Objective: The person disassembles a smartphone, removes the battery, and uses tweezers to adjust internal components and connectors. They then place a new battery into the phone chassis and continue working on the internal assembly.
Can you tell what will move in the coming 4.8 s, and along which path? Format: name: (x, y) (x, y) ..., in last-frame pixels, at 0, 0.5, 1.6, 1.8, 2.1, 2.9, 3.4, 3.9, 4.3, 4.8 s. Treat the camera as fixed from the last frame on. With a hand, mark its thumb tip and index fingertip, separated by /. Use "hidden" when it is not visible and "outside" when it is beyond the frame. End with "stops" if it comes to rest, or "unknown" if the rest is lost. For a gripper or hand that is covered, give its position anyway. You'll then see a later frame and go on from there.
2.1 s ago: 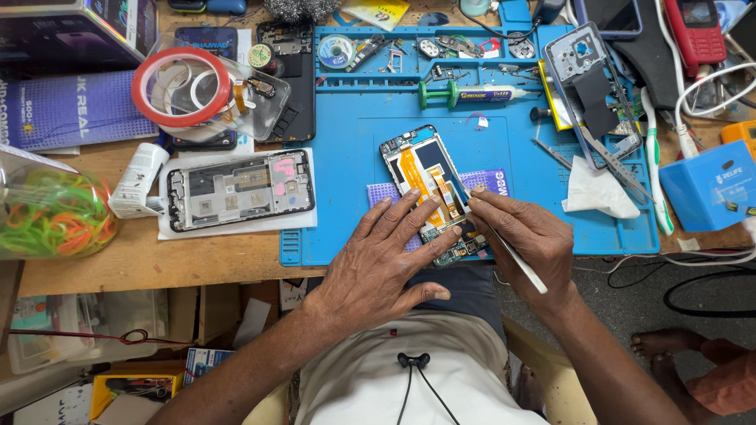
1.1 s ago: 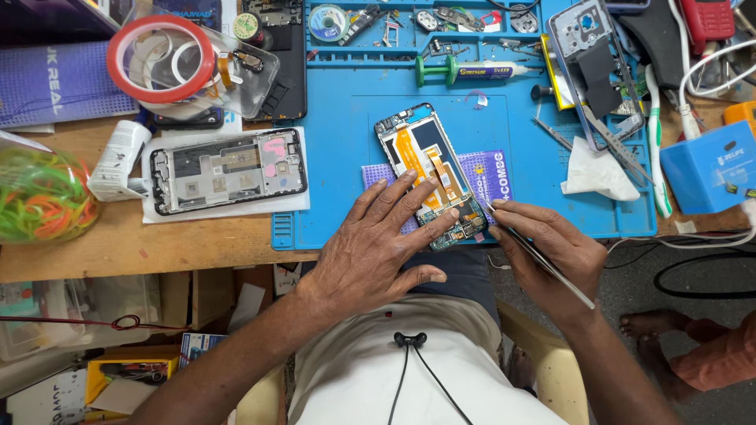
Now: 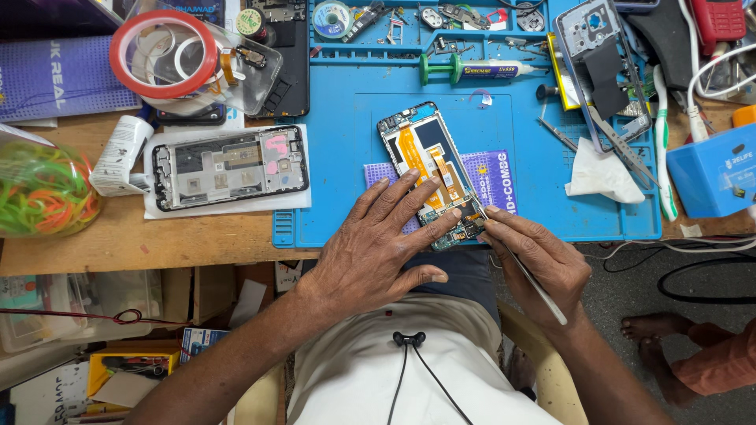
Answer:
long silver tweezers: (522, 267) (520, 262) (520, 248) (520, 234) (528, 213) (475, 161) (478, 161) (477, 156) (481, 154) (482, 142)
left hand: (446, 283)/(456, 216) (450, 274)/(456, 205) (446, 163)/(441, 162) (438, 162)/(434, 161) (433, 172)/(426, 168) (441, 174)/(435, 171) (424, 209)/(413, 149) (429, 208)/(429, 159) (427, 208)/(423, 151) (431, 207)/(417, 118)
right hand: (487, 239)/(489, 222) (488, 233)/(489, 216) (478, 224)/(486, 203) (476, 210)/(485, 187) (479, 189)/(484, 172) (455, 179)/(445, 163) (454, 180)/(446, 160) (449, 165)/(452, 155) (452, 154)/(457, 140) (449, 140)/(458, 131)

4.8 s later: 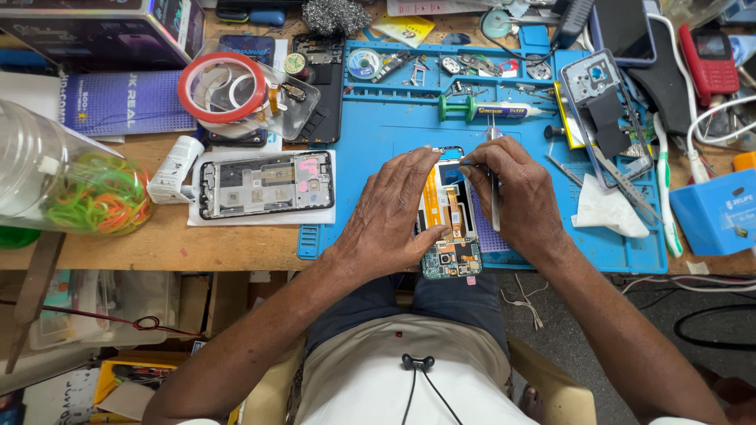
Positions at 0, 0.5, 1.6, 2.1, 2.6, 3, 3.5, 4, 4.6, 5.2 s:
long silver tweezers: (494, 175) (487, 166) (493, 132) (588, 223) (614, 259) (594, 235) (546, 205) (541, 172) stops
translucent blue protective film: (452, 172) (452, 173) (448, 130) (555, 180) (549, 205) stops
left hand: (444, 233)/(434, 150) (447, 233)/(434, 147) (450, 230)/(425, 137) (477, 278)/(437, 168) (427, 248)/(452, 157) (405, 266)/(447, 171) (395, 252)/(408, 186) (397, 250)/(410, 195) (402, 249)/(414, 198) (405, 250)/(424, 220)
right hand: (463, 171)/(472, 163) (457, 164)/(461, 155) (459, 120)/(468, 112) (570, 231)/(562, 203) (572, 246)/(579, 216) (585, 238)/(573, 205) (559, 217)/(567, 206) (508, 205)/(500, 196) (492, 250)/(463, 228) (462, 254)/(434, 226)

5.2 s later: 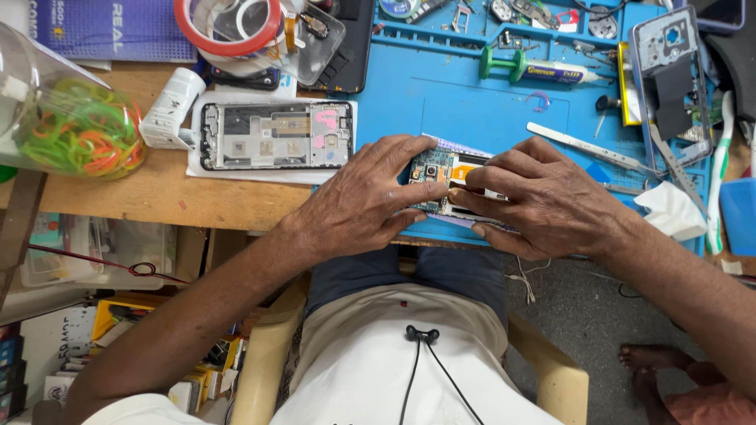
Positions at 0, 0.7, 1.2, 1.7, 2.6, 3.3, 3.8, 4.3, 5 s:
yellow-edged phone battery: (630, 85) (630, 85) (630, 85) (609, 95) (597, 71) (576, 89) (600, 90) (591, 92) (507, 165)
gray-blue phone back frame with camera cutouts: (671, 89) (671, 89) (646, 76) (632, 81) (721, 49) (702, 70) stops
left hand: (421, 221)/(447, 190) (409, 218)/(440, 181) (407, 220)/(416, 162) (610, 19)/outside outside (567, 81)/(605, 25) (586, 67)/(586, 47) (560, 79)/(545, 75) (413, 213)/(432, 129)
right hand: (479, 229)/(454, 198) (514, 159)/(500, 117) (610, 129)/(684, 50) (599, 136)/(671, 50) (633, 94)/(735, 25) (593, 83)/(603, 45) (624, 89)/(624, 69) (619, 94)/(628, 74) (529, 153)/(513, 133)

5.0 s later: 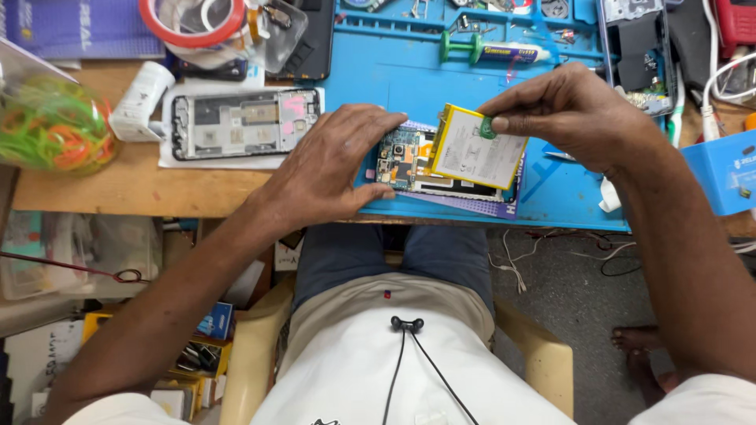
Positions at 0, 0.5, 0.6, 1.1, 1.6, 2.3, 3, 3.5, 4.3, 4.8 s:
yellow-edged phone battery: (478, 148) (474, 158) (472, 161) (472, 164) (466, 168) (457, 170) (453, 173) stops
left hand: (389, 197)/(401, 113) (394, 195)/(399, 115) (395, 195)/(401, 116) (394, 195)/(400, 120) (396, 195)/(401, 127) (422, 229)/(437, 157) (402, 202)/(416, 152) (403, 205)/(416, 154) (410, 221)/(423, 154) (442, 239)/(447, 157)
right hand: (496, 133)/(481, 115) (482, 139)/(470, 125) (481, 141)/(469, 128) (478, 145)/(466, 133) (477, 151)/(464, 135) (445, 244)/(466, 174) (459, 173)/(445, 146) (465, 175)/(428, 150) (466, 219)/(468, 161) (437, 247)/(455, 169)

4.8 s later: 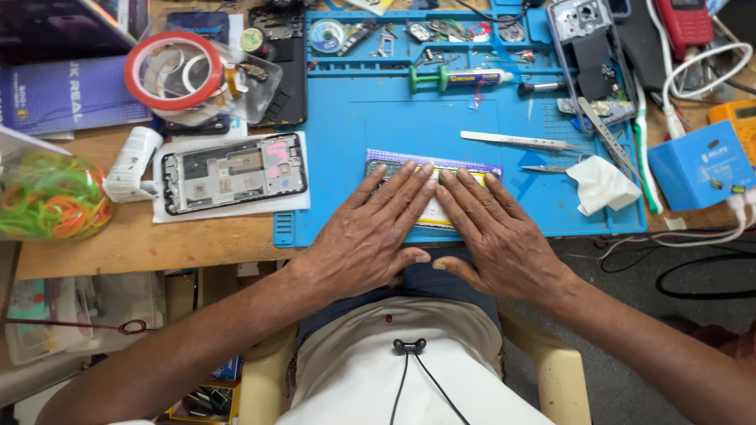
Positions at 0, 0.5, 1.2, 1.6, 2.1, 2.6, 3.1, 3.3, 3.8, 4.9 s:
open smartphone chassis with orange flex cables: (433, 197) (425, 193) (405, 182) (407, 180) (409, 185) (402, 185) (400, 185) (399, 186) (406, 187) (407, 188)
yellow-edged phone battery: (442, 198) (444, 196) (425, 185) stops
white cleaning cloth: (602, 185) (602, 185) (602, 185) (586, 182) (603, 185) (582, 138) (489, 122) stops
perforated metal tweezers: (608, 138) (608, 138) (608, 138) (608, 138) (608, 138) (608, 138) (608, 138) (603, 131) (629, 122) hidden
left hand: (435, 259)/(430, 179) (462, 257)/(472, 181) (423, 214)/(448, 173) (390, 212)/(435, 174) (404, 222)/(417, 172) (346, 216)/(367, 206) (357, 215)/(358, 199) (360, 219)/(359, 202) (360, 215)/(359, 203) (351, 211)/(363, 203)
right hand: (431, 267)/(439, 189) (538, 224)/(545, 164) (523, 224)/(540, 182) (565, 158)/(566, 135) (598, 185)/(596, 164) (603, 156)/(602, 121) (614, 132)/(600, 113) (604, 192)/(583, 168) (620, 168)/(626, 128) (575, 150)/(569, 132)

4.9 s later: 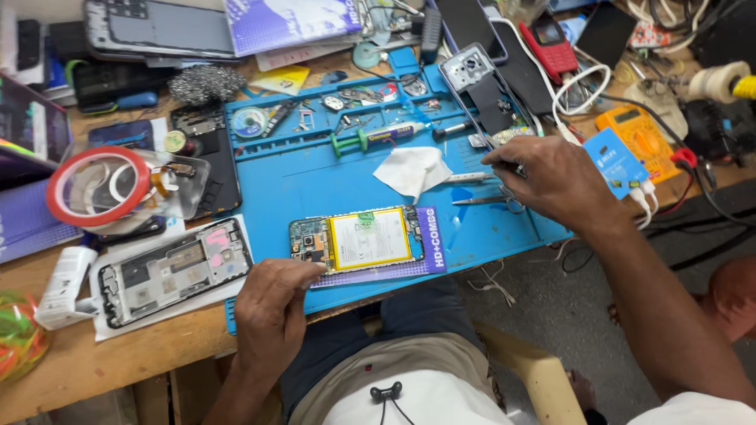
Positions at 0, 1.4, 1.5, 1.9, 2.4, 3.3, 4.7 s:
long silver tweezers: (467, 178) (533, 272) (536, 280) (552, 269) (548, 269) (505, 266) (497, 279)
left hand: (307, 276)/(315, 267) (471, 323)/(469, 302) (468, 325)/(465, 320) (390, 293)/(374, 238) (384, 276)/(396, 233) stops
right hand: (500, 173)/(491, 158) (496, 316)/(498, 285) (501, 320)/(504, 293) (531, 271)/(530, 262) (512, 261)/(514, 255) (468, 254)/(471, 242) (460, 265)/(455, 255)

